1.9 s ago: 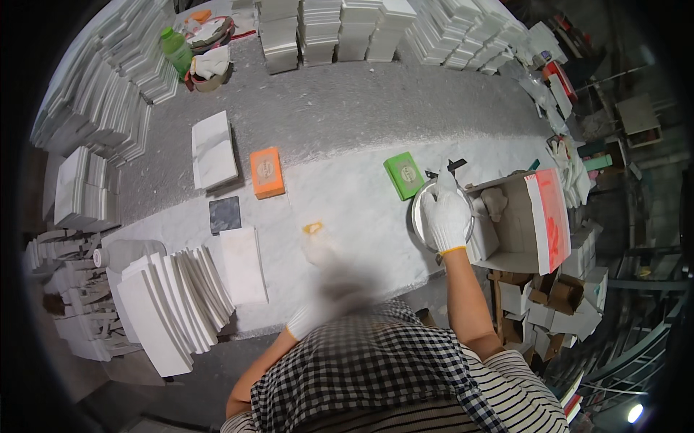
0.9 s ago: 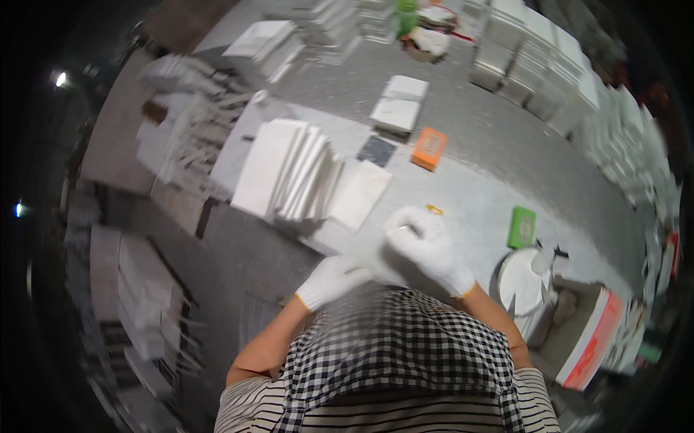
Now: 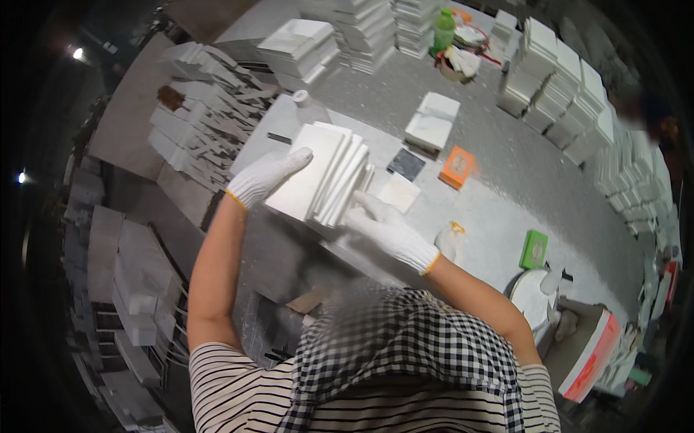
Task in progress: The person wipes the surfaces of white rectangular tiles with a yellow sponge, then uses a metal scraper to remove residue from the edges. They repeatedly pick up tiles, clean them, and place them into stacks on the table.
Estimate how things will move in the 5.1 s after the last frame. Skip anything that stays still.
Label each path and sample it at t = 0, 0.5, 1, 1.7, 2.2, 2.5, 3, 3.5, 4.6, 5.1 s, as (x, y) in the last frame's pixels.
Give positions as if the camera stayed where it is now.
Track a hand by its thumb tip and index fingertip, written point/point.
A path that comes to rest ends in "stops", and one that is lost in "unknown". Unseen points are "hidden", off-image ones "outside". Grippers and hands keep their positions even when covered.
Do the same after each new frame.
thin stack of white tiles: (396, 197) (396, 197) (396, 197) (402, 197) (389, 205) (414, 207) (541, 121) (570, 62) (568, 56) (568, 56)
left hand: (306, 149)/(309, 164) (306, 153)/(309, 166) (390, 190)/(382, 157) (405, 207)/(392, 173) (403, 217)/(382, 176) (439, 205)/(410, 168) (482, 179)/(457, 141) (437, 238)/(426, 225) (323, 158)/(308, 138) (312, 164)/(304, 177)
right hand: (348, 217)/(353, 196) (332, 228)/(341, 210) (410, 223)/(405, 220) (406, 235)/(400, 227) (406, 239)/(403, 244) (413, 235)/(426, 227) (550, 141)/(543, 138) (581, 65)/(581, 77) (423, 168)/(416, 162) (339, 191)/(336, 181)

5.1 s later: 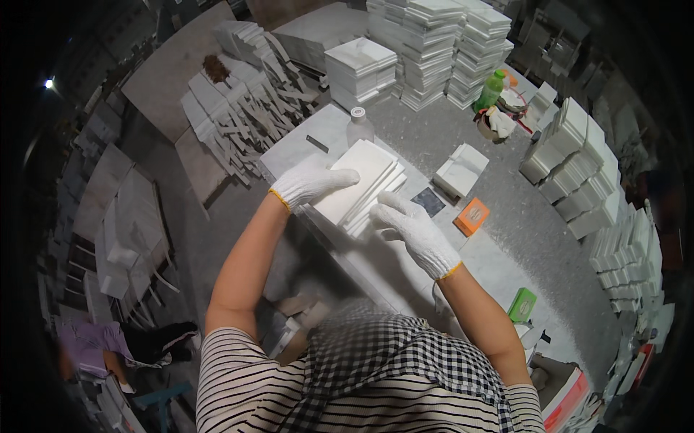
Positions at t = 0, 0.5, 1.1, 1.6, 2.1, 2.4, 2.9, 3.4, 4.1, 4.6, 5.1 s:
bunch of white tiles: (355, 182) (369, 188) (428, 255) (416, 258) (414, 260) (417, 256) (438, 257) (561, 224) (615, 164) stops
left hand: (355, 177)/(340, 185) (368, 200)/(354, 184) (415, 275)/(406, 256) (404, 279)/(391, 239) (404, 277)/(392, 259) (409, 277)/(398, 254) (427, 255)/(427, 253) (484, 249)/(482, 240) (450, 271)/(453, 259) (449, 272)/(451, 259) (422, 233)/(421, 215)
right hand: (377, 206)/(371, 198) (379, 215)/(370, 212) (462, 249)/(459, 238) (463, 235)/(444, 225) (445, 240)/(429, 237) (438, 239)/(429, 230) (450, 269)/(450, 264) (559, 244)/(556, 237) (622, 166)/(619, 176) (610, 183)/(615, 195) (445, 218)/(443, 224)

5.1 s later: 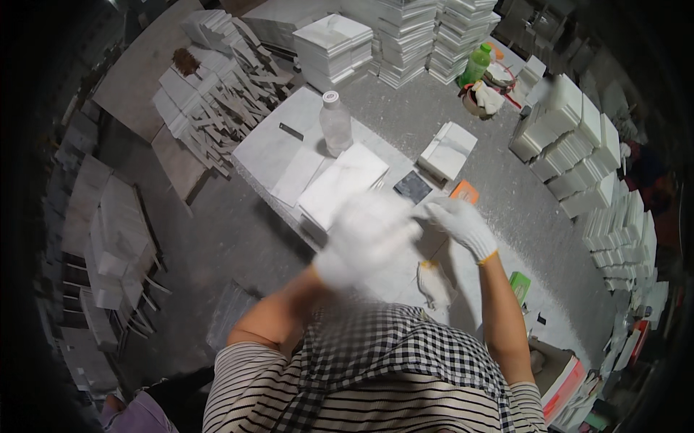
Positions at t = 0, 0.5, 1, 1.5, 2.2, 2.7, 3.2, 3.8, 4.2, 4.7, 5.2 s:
bunch of white tiles: (342, 185) (344, 188) (355, 191) (375, 201) (420, 236) (414, 240) (410, 242) (416, 242) (430, 236) (491, 246) (611, 213)
left hand: (409, 232)/(407, 211) (343, 169)/(340, 175) (356, 177)/(343, 175) (388, 209)/(364, 186) (417, 258)/(405, 228) (399, 268)/(394, 219) (398, 268)/(392, 216) (405, 265)/(400, 228) (433, 230)/(432, 228) (493, 243)/(490, 240) (481, 272)/(482, 256)
right hand: (432, 206)/(431, 210) (357, 192)/(354, 212) (364, 195)/(352, 200) (369, 213)/(361, 204) (426, 265)/(427, 257) (453, 220)/(435, 206) (440, 226)/(428, 211) (463, 233)/(451, 221) (446, 257)/(436, 250) (496, 251)/(486, 243) (620, 223)/(614, 214)

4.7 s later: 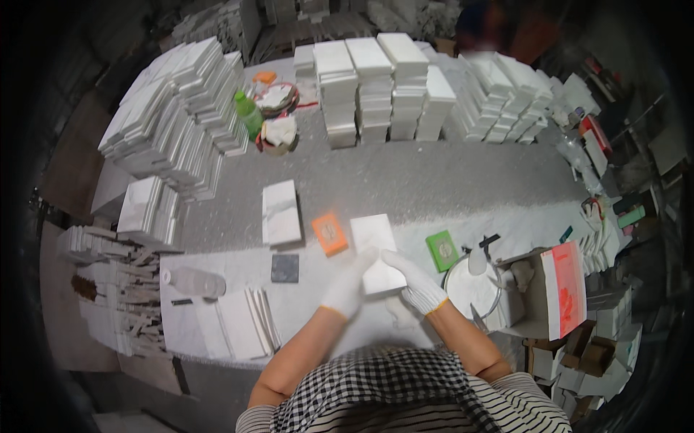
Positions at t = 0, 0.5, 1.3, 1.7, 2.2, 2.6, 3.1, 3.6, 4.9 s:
bunch of white tiles: (377, 253) (457, 105) (436, 58) stops
bunch of white tiles: (241, 324) (241, 324) (241, 324) (241, 324) (241, 324) (241, 324) (247, 312) (247, 317) (422, 145)
left hand: (373, 252)/(375, 245) (395, 273)/(384, 260) (386, 271)/(379, 263) (384, 272)/(379, 262) (386, 270)/(380, 260) (365, 272)/(356, 267) (265, 316)/(224, 305) (258, 319)/(226, 303) (346, 253)/(329, 232)
right hand: (385, 252)/(375, 249) (475, 105)/(464, 101) (440, 51)/(432, 58) (436, 49)/(432, 58) (469, 80)/(462, 88) (402, 162)/(406, 152) (309, 294)/(303, 289) (322, 305)/(314, 300) (445, 164)/(433, 164)

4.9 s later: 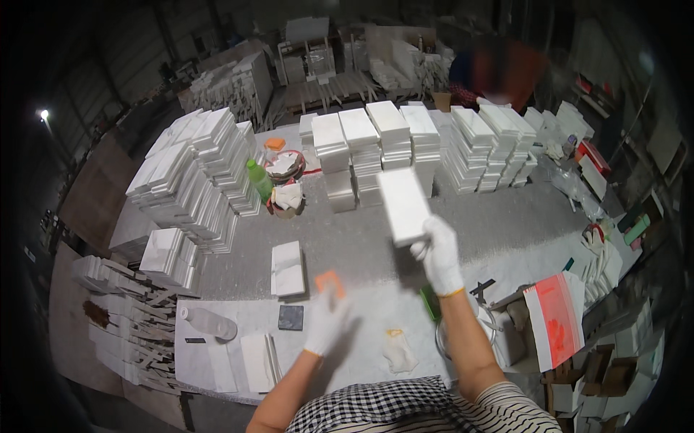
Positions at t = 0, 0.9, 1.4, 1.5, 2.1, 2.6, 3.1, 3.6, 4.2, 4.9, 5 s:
bunch of white tiles: (404, 206) (419, 113) stops
left hand: (347, 302)/(333, 285) (361, 333)/(353, 325) (361, 343)/(354, 334) (362, 343)/(354, 333) (360, 340)/(355, 333) (344, 340)/(341, 329) (258, 354)/(245, 352) (262, 348)/(264, 353) (278, 352)/(267, 345) (268, 348)/(267, 345) (267, 347)/(268, 344)
right hand: (428, 221)/(418, 222) (433, 114)/(439, 118) (418, 121)/(433, 109) (414, 123)/(431, 111) (415, 122)/(437, 119) (433, 118)/(441, 110) (325, 280)/(321, 273) (276, 367)/(284, 365) (287, 357)/(289, 362) (308, 396)/(310, 400) (301, 380)/(297, 381)

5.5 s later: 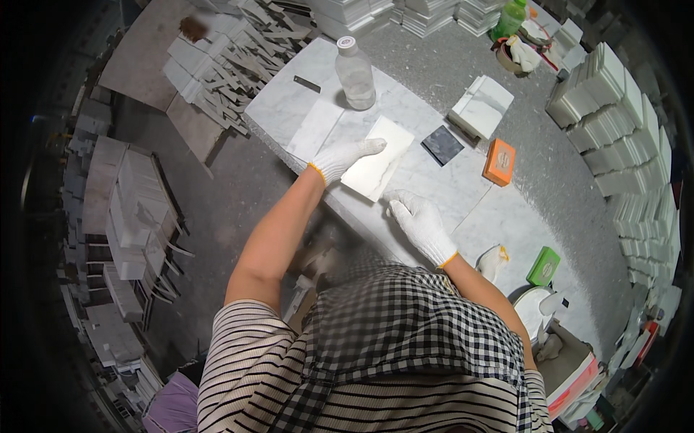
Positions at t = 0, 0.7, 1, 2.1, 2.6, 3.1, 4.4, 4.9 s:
clear plastic bottle with white cap: (355, 75) (355, 75) (355, 75) (367, 68) (311, 157) (307, 177) (304, 165) (310, 189)
white glove rag with yellow cuff: (491, 263) (491, 263) (491, 263) (418, 222) (388, 192) (413, 204) (397, 182) (397, 186)
left hand: (383, 142)/(384, 148) (388, 141)/(386, 147) (387, 145)/(383, 148) (389, 82)/(360, 50) (322, 169)/(330, 136) (325, 182)/(332, 165) (315, 183)/(319, 149) (326, 210)/(320, 194)
right hand: (395, 203)/(387, 199) (386, 225)/(373, 200) (447, 234)/(450, 217) (420, 224)/(410, 204) (383, 197)/(374, 175) (422, 211)/(400, 187) (396, 186)/(384, 168) (402, 192)/(385, 176)

